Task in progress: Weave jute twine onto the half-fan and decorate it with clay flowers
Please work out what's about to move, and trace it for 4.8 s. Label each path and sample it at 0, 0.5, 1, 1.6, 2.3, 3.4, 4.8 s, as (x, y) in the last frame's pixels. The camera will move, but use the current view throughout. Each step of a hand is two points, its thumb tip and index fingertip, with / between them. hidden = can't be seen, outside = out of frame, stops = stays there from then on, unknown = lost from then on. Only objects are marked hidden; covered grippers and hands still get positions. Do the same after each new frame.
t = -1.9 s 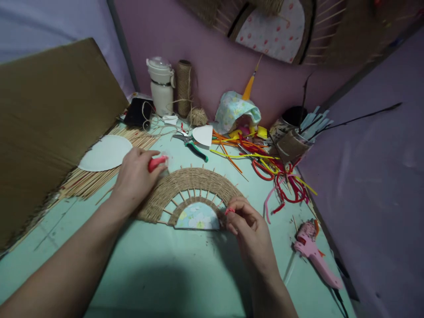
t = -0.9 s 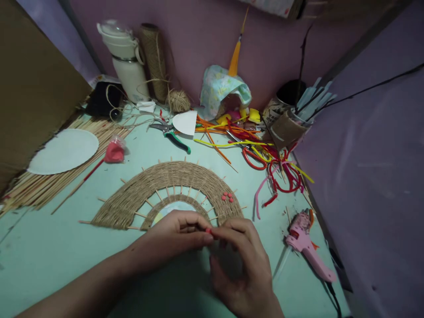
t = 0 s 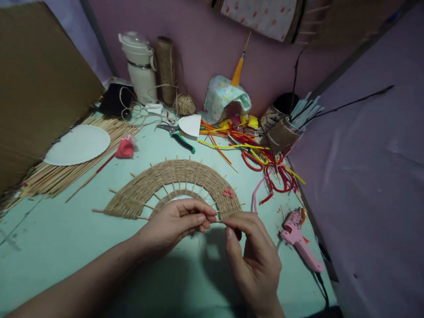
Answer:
small piece of red clay: (198, 206) (189, 199) (190, 204) (182, 206) hidden (174, 201) (170, 211)
left hand: (211, 218)/(213, 214) (193, 190)/(199, 202) (187, 198)/(194, 198) (186, 203)/(193, 185) (155, 172)/(194, 168) (157, 172)/(201, 175) (159, 173)/(193, 170)
right hand: (229, 233)/(223, 223) (212, 218)/(203, 214) (211, 219)/(203, 215) (208, 231)/(206, 217) (159, 258)/(171, 210) (159, 259)/(180, 204) (160, 261)/(179, 206)

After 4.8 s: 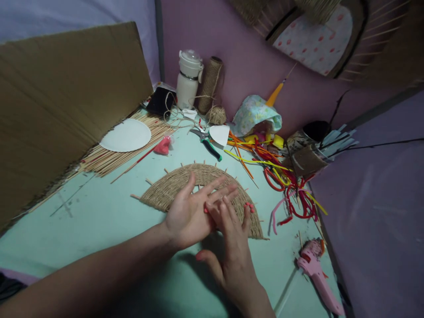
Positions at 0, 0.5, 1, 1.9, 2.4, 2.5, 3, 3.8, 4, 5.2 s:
small piece of red clay: (206, 210) (211, 215) (216, 219) (249, 206) stops
left hand: (199, 173)/(225, 177) (198, 172)/(225, 176) (207, 180)/(232, 186) (206, 176)/(229, 184) (207, 177)/(229, 185) (207, 177)/(228, 186) (208, 178)/(228, 186) (211, 181)/(228, 185) (212, 181)/(228, 186) (219, 188)/(229, 189)
right hand: (195, 255)/(222, 208) (195, 255)/(219, 210) (223, 226)/(226, 207) (253, 212)/(260, 200) (253, 211)/(260, 199) (253, 210)/(258, 200) (253, 212)/(257, 201) (251, 214)/(255, 205) (253, 214)/(257, 205) (262, 216)/(262, 209)

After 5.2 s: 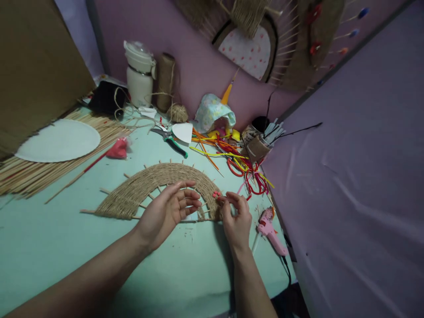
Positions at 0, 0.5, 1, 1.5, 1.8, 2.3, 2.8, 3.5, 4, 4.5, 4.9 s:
left hand: (184, 184)/(194, 183) (209, 199)/(214, 198) (217, 195)/(219, 195) (216, 196)/(217, 196) (217, 196)/(219, 196) (219, 197)/(218, 197) (219, 197)/(218, 197) (217, 198)/(219, 195) (214, 200)/(216, 197) (211, 201)/(213, 198) (211, 202)/(218, 195)

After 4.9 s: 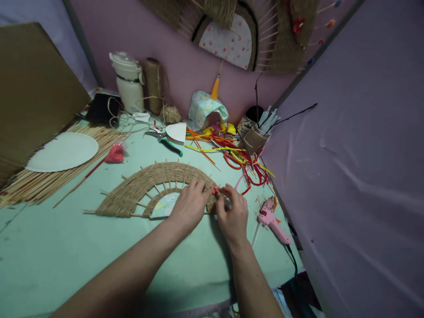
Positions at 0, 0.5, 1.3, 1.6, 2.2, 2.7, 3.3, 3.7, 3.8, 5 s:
bag of yellow clay: (208, 131) (208, 131) (208, 131) (208, 131) (208, 131) (208, 131) hidden hidden hidden (157, 202)
left hand: (206, 196)/(213, 189) (206, 195)/(211, 188) (204, 197)/(207, 194) (204, 196)/(207, 194) (204, 197)/(207, 194) (183, 162)/(186, 159) (221, 131)/(218, 128) unknown
right hand: (223, 196)/(220, 189) (220, 197)/(219, 187) (218, 198)/(218, 184) (218, 199)/(214, 189) (216, 199)/(215, 188) (199, 178)/(197, 169) (153, 215)/(154, 210) (149, 219)/(152, 219) (149, 219)/(152, 217) (175, 198)/(176, 206)

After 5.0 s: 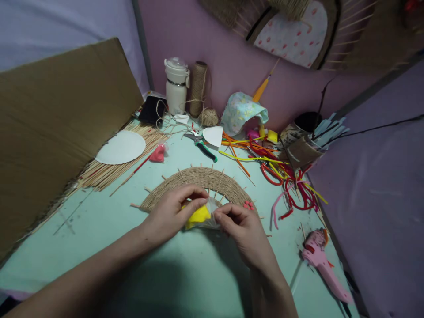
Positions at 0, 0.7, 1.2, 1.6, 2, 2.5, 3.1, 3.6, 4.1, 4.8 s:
bag of yellow clay: (199, 215) (210, 210) (210, 212) (209, 212) (210, 210) (210, 210) (210, 208) (210, 211) (211, 206) (210, 196)
left hand: (205, 198)/(207, 199) (217, 224)/(217, 204) (218, 223)/(218, 208) (216, 220)/(218, 207) (216, 221)/(218, 204) (217, 222)/(215, 212) (209, 213)/(206, 225) (205, 213)/(201, 226) (205, 215)/(205, 225) (205, 208)/(208, 219)
right hand: (215, 212)/(214, 219) (216, 209)/(218, 218) (218, 205)/(218, 217) (219, 205)/(217, 215) (221, 203)/(219, 212) (219, 205)/(218, 217) (213, 211)/(212, 221) (213, 214)/(214, 224) stops

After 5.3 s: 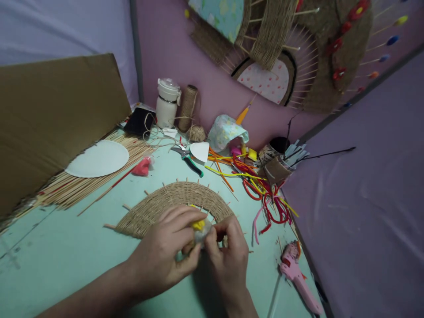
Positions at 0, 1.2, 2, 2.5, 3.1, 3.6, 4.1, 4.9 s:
bag of yellow clay: (199, 226) (195, 229) (195, 229) (197, 233) (176, 181) (172, 167) stops
small piece of yellow clay: hidden hidden hidden (205, 238) (239, 224) (232, 218) (213, 214) (214, 218)
left hand: (196, 242)/(197, 248) (193, 231)/(205, 214) (194, 230)/(206, 215) (193, 232)/(206, 221) (180, 183)/(181, 170) (220, 206)/(223, 196) (214, 217)/(219, 210) (216, 220)/(214, 196)
right hand: (213, 228)/(213, 240) (209, 233)/(202, 226) (203, 234)/(200, 225) (206, 239)/(205, 239) (240, 227)/(238, 229) (236, 221)/(233, 221) (230, 219)/(215, 214) (223, 225)/(218, 211)

